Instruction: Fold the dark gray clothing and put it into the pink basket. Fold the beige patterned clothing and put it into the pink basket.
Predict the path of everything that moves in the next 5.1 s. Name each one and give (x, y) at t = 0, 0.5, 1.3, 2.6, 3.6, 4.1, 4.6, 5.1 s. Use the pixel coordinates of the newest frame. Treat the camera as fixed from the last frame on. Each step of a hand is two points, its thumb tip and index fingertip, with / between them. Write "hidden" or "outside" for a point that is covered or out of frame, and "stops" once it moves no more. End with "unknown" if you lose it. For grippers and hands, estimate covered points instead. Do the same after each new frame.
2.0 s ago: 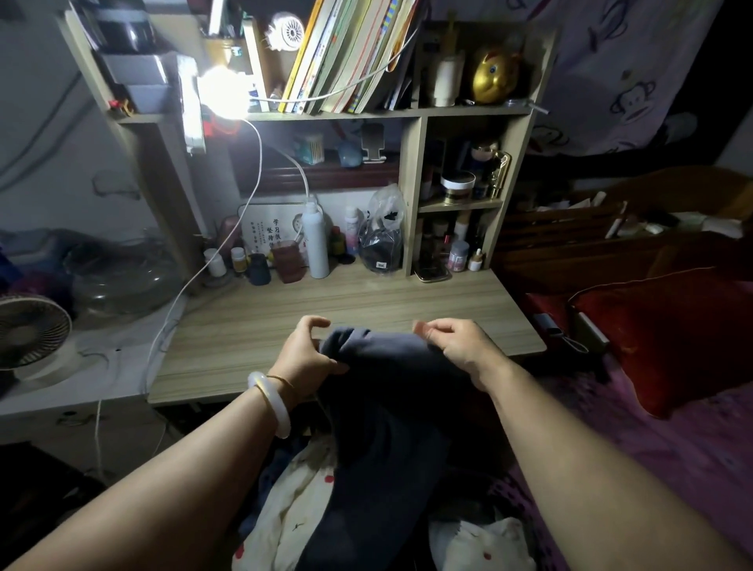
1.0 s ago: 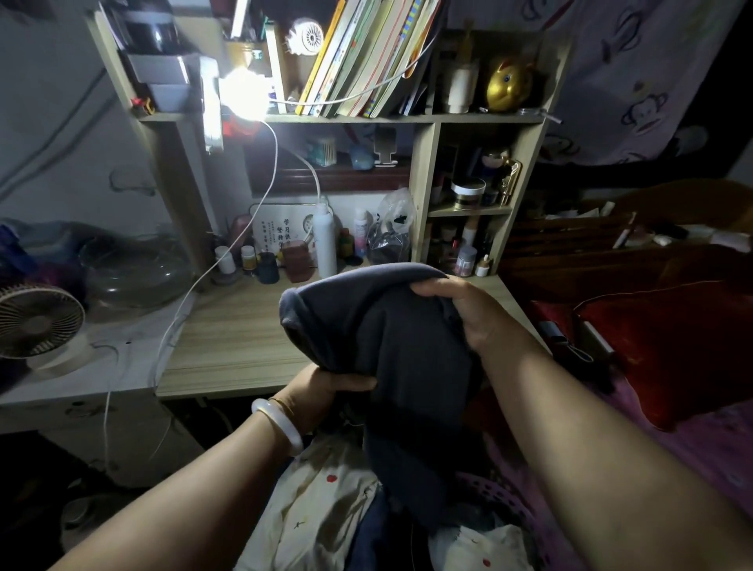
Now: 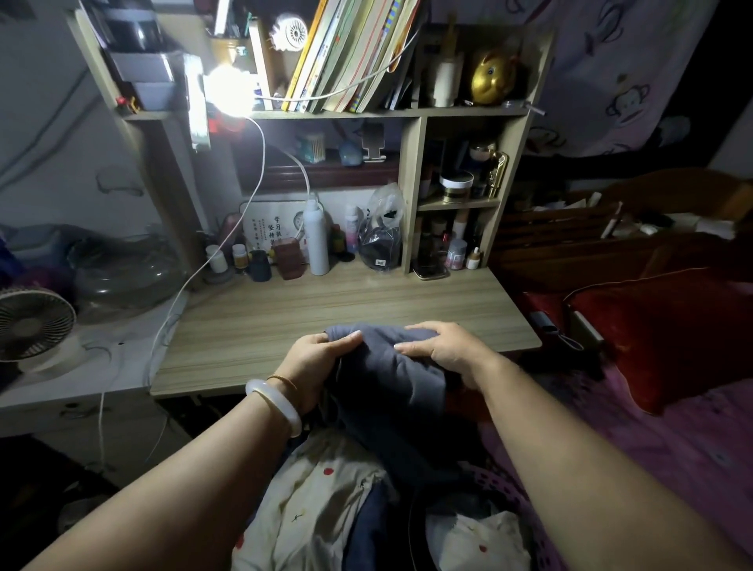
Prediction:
dark gray clothing: (388, 389) (372, 401) (435, 399) (471, 510) stops
beige apple-patterned clothing: (312, 500) (312, 500) (312, 500) (312, 500) (312, 500) (294, 358) (378, 347) hidden
left hand: (362, 338)/(367, 347) (348, 348)/(335, 340) (428, 389)/(437, 393) (326, 424)/(329, 410) (296, 491)/(300, 462) (322, 416)/(327, 417) (350, 351)/(341, 363) (367, 393)/(376, 374)
right hand: (393, 350)/(399, 336) (385, 358)/(392, 345) (476, 368)/(466, 380) (423, 435)/(423, 438) (319, 463)/(322, 461) (345, 368)/(347, 365) (396, 359)/(382, 357) (384, 305)/(381, 309)

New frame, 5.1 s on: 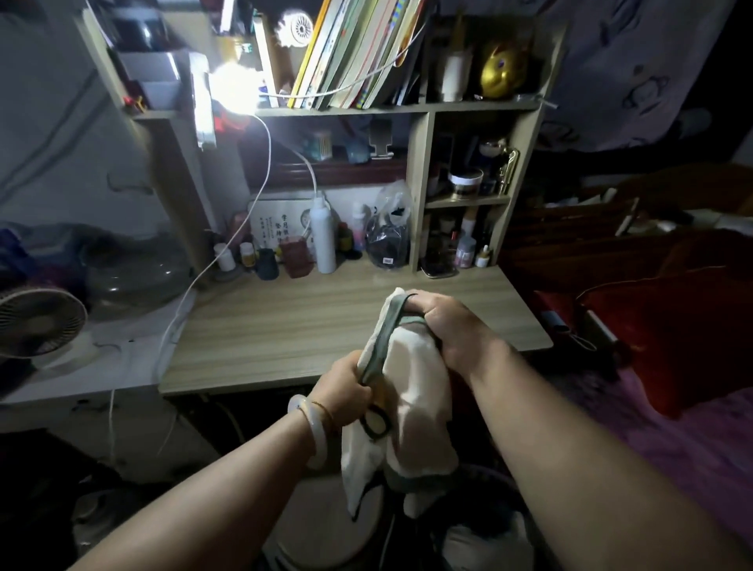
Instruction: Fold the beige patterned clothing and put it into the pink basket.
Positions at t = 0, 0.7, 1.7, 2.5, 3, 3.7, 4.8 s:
beige apple-patterned clothing: (402, 394) (374, 407) (365, 419) (360, 418) (391, 410) (383, 459) (401, 389)
left hand: (372, 394)/(381, 376) (322, 338)/(319, 351) (358, 371)/(354, 363) (346, 365)/(350, 354) (358, 413)/(370, 401) (374, 384)/(379, 387) (316, 361)/(352, 378)
right hand: (388, 305)/(386, 309) (422, 328)/(418, 339) (385, 321)/(394, 286) (354, 396)/(349, 380) (383, 313)/(390, 308) (353, 416)/(336, 367) (419, 352)/(404, 355)

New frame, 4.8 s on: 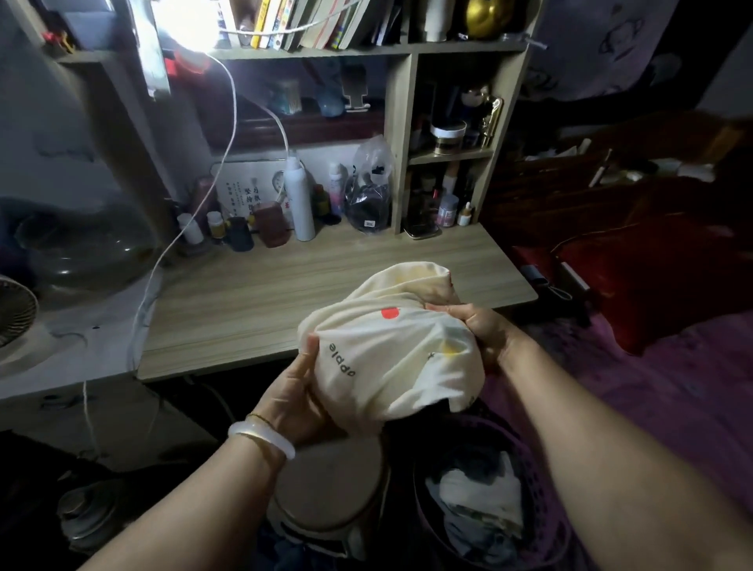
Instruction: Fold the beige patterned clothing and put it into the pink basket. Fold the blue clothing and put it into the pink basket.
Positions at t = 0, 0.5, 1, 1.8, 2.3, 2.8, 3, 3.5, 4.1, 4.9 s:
beige apple-patterned clothing: (394, 351) (463, 394) (507, 445) (466, 495) stops
blue clothing: (300, 553) (300, 553) (300, 553) (300, 553) (300, 553) (300, 553) outside outside (317, 547) (362, 414)
left hand: (317, 330)/(355, 344) (413, 366)/(421, 364) (466, 404)/(471, 403) (405, 501)/(405, 479) outside/(342, 570) outside outside/(316, 564) outside (302, 481)/(308, 472) (259, 302)/(267, 299)
right hand: (425, 312)/(408, 316) (500, 361)/(496, 368) (558, 418)/(563, 418) (486, 494)/(488, 486) outside outside outside outside (316, 456)/(321, 453) (385, 301)/(401, 297)

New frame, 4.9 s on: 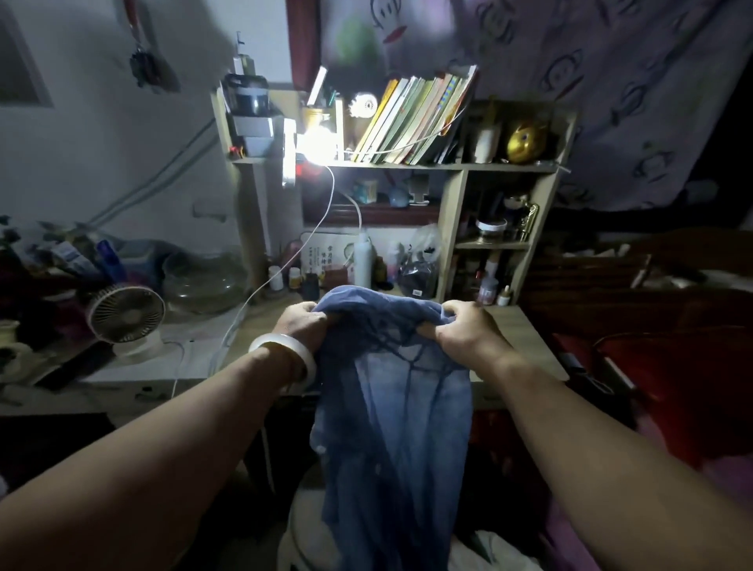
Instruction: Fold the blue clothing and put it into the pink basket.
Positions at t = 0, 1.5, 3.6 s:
blue clothing: (391, 412) (402, 448) (450, 413)
left hand: (333, 317)/(339, 317) (433, 352)/(436, 342) (405, 388)/(401, 364)
right hand: (419, 329)/(431, 330) (403, 391)/(412, 389) (484, 406)/(481, 413)

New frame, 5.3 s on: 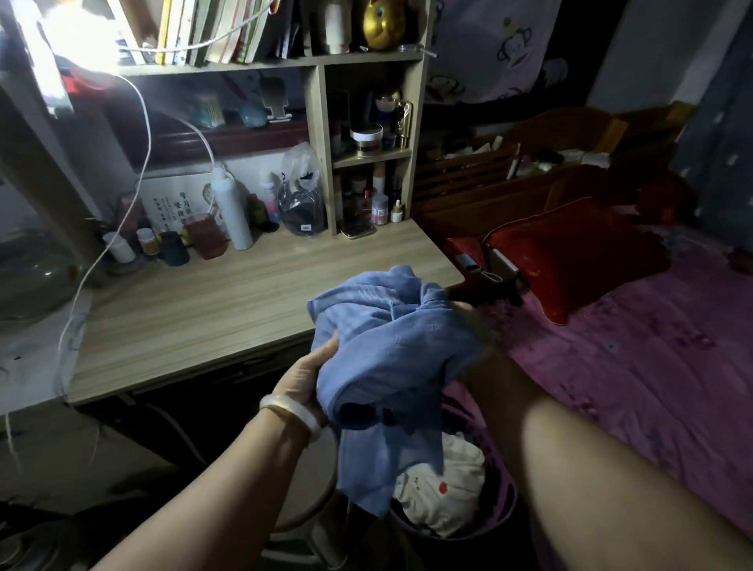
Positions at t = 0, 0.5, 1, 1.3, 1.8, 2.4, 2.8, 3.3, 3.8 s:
blue clothing: hidden hidden (452, 412) (435, 466) (435, 466) (435, 466) (435, 466) (436, 466) (441, 462)

